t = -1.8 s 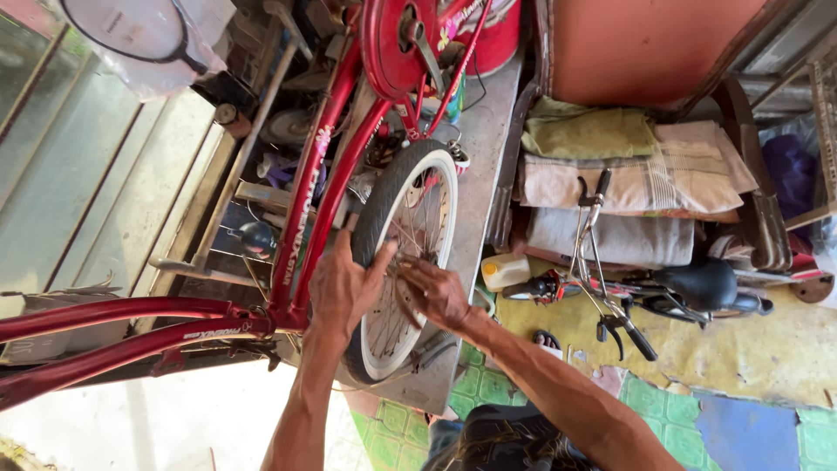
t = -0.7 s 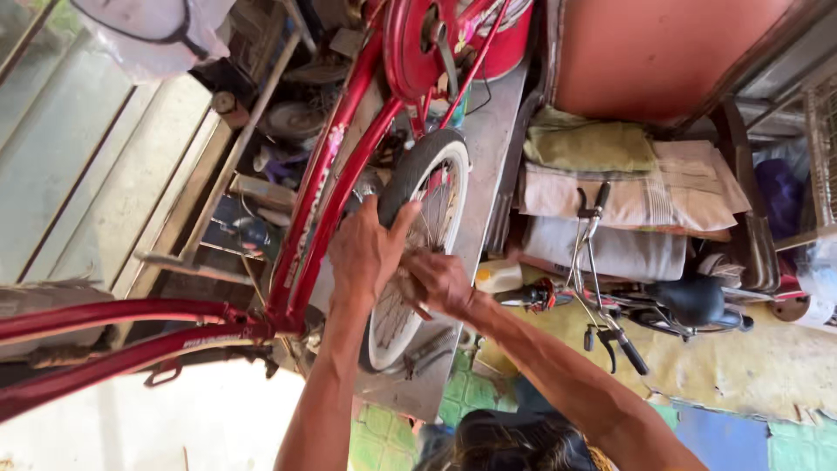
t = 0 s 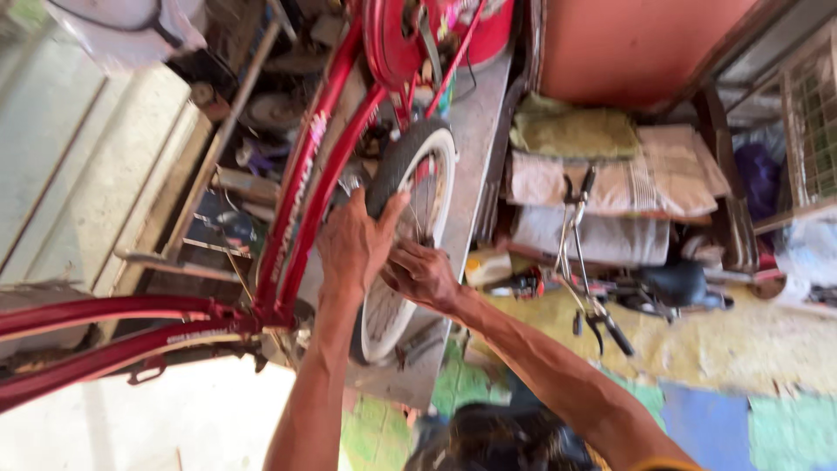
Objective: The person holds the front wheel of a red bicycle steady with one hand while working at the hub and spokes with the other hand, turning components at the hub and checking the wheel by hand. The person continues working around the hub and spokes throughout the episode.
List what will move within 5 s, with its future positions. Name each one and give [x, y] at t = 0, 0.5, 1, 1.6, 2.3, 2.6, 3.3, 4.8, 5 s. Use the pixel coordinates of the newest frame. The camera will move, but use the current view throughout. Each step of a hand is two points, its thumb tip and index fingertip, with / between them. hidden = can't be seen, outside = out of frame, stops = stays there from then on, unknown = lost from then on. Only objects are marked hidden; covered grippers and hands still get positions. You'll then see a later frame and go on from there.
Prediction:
small wooden-handled wire brush: [391, 277] [390, 272] [382, 295] [385, 279] [384, 275] [397, 272] [408, 261] [406, 301] [403, 285]
right hand: [382, 267]/[386, 261] [382, 263]/[382, 257] [390, 266]/[383, 259] [384, 269]/[384, 268] [380, 267]/[382, 265] [385, 260]/[384, 252] [402, 257]/[396, 245] [401, 296]/[378, 276] [400, 278]/[392, 268]

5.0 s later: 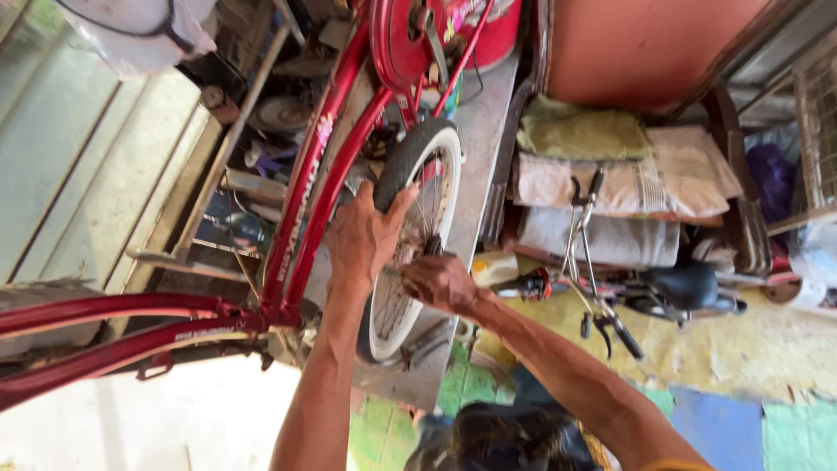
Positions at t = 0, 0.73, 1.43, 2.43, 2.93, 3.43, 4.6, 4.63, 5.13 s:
small wooden-handled wire brush: [409, 285] [401, 322] [394, 337] [414, 285] [395, 328] [387, 324] [398, 335] [399, 331] [415, 283]
right hand: [406, 278]/[398, 268] [391, 305]/[389, 299] [383, 330]/[382, 321] [396, 314]/[384, 281] [393, 313]/[375, 300] [399, 307]/[372, 295] [398, 323]/[379, 305] [399, 323]/[379, 303] [411, 297]/[383, 278]

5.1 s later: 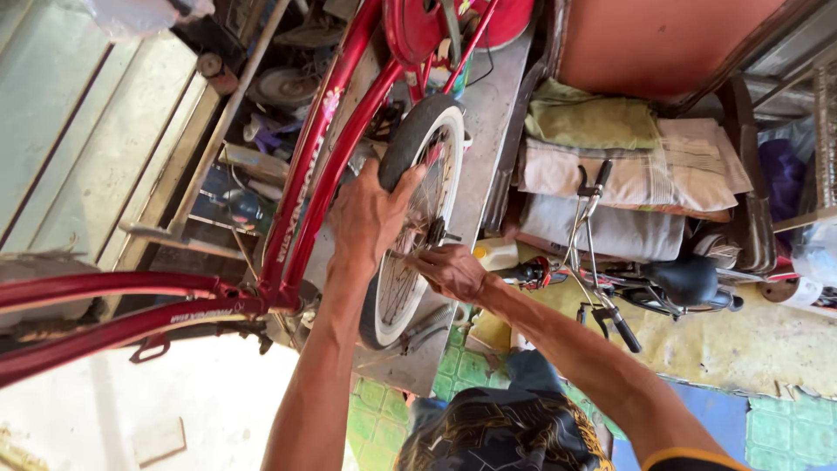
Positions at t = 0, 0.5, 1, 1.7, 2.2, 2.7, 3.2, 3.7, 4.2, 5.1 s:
small wooden-handled wire brush: [416, 268] [392, 311] [405, 291] [411, 255] [409, 278] [402, 270] [418, 245] [424, 250] [432, 245] [435, 220]
left hand: [421, 168]/[383, 179] [424, 162]/[386, 170] [435, 166]/[392, 170] [390, 267]/[364, 274] [386, 218]/[355, 226] [388, 215]/[355, 218] [392, 212]/[357, 212] [393, 210]/[354, 204] stops
right hand: [411, 282]/[383, 262] [399, 297]/[384, 284] [406, 296]/[380, 276] [409, 254]/[400, 237] [407, 273]/[400, 263] [390, 263]/[393, 248] [410, 247]/[407, 250] [427, 246]/[423, 256] [442, 241]/[435, 241] [449, 261]/[444, 254]

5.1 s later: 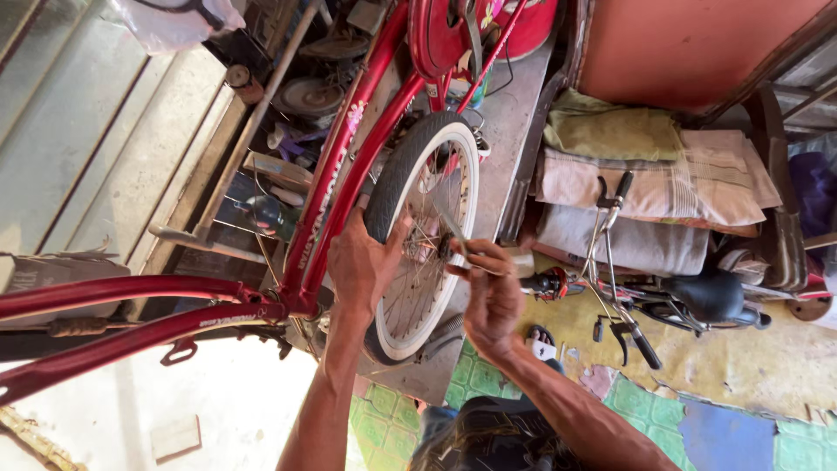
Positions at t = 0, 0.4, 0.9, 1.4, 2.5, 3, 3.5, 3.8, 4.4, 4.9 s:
small wooden-handled wire brush: [452, 230] [415, 289] [402, 287] [404, 280] [408, 279] [404, 290] [414, 268] [412, 278] [413, 267] [401, 279]
left hand: [409, 218]/[370, 207] [418, 221]/[384, 223] [413, 219]/[376, 204] [409, 218]/[371, 201] [411, 218]/[372, 201] [419, 220]/[384, 210] [414, 214]/[377, 200] [424, 220]/[387, 216] [414, 219]/[376, 205] [411, 217]/[369, 204]
right hand: [466, 271]/[461, 264] [411, 290]/[399, 284] [403, 283]/[398, 278] [409, 268]/[393, 277] [402, 283]/[399, 270] [403, 287]/[393, 274] [411, 285]/[394, 271] [412, 290]/[397, 277] [417, 283]/[399, 273] [401, 284]/[387, 277]

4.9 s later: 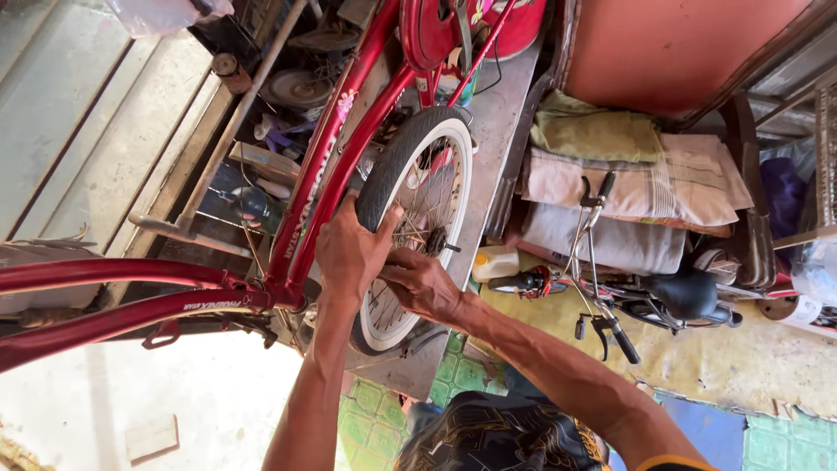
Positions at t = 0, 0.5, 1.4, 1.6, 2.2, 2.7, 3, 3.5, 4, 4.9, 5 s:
small wooden-handled wire brush: [388, 272] [385, 276] [400, 260] [388, 275] [399, 270] [407, 261] [402, 266] [410, 262] [417, 254] [414, 261] [415, 261]
left hand: [399, 210]/[357, 196] [399, 211]/[360, 197] [396, 214]/[354, 195] [397, 212]/[359, 198] [410, 210]/[374, 200] [409, 210]/[374, 204] [408, 214]/[372, 204] [418, 208]/[382, 199] [420, 208]/[381, 195] [422, 211]/[385, 206] [422, 211]/[385, 207]
right hand: [388, 277]/[374, 270] [387, 279]/[376, 269] [400, 270]/[379, 257] [393, 279]/[375, 266] [405, 275]/[390, 266] [403, 272]/[388, 261] [401, 271]/[385, 262] [409, 270]/[394, 263] [413, 269]/[399, 259] [402, 266]/[396, 259] [402, 267]/[395, 260]

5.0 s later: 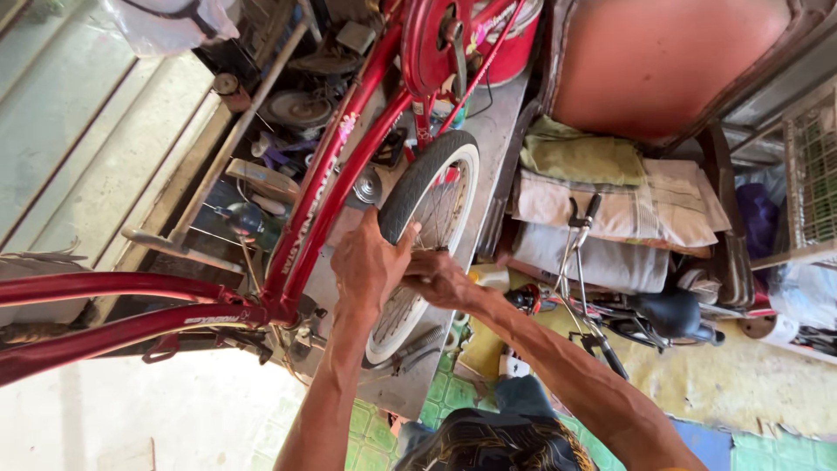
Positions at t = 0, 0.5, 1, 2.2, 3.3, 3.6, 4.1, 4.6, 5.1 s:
right hand: [396, 284]/[389, 277] [397, 286]/[391, 280] [403, 286]/[393, 281] [406, 280]/[393, 271] [418, 283]/[399, 273] [409, 282]/[395, 275] stops

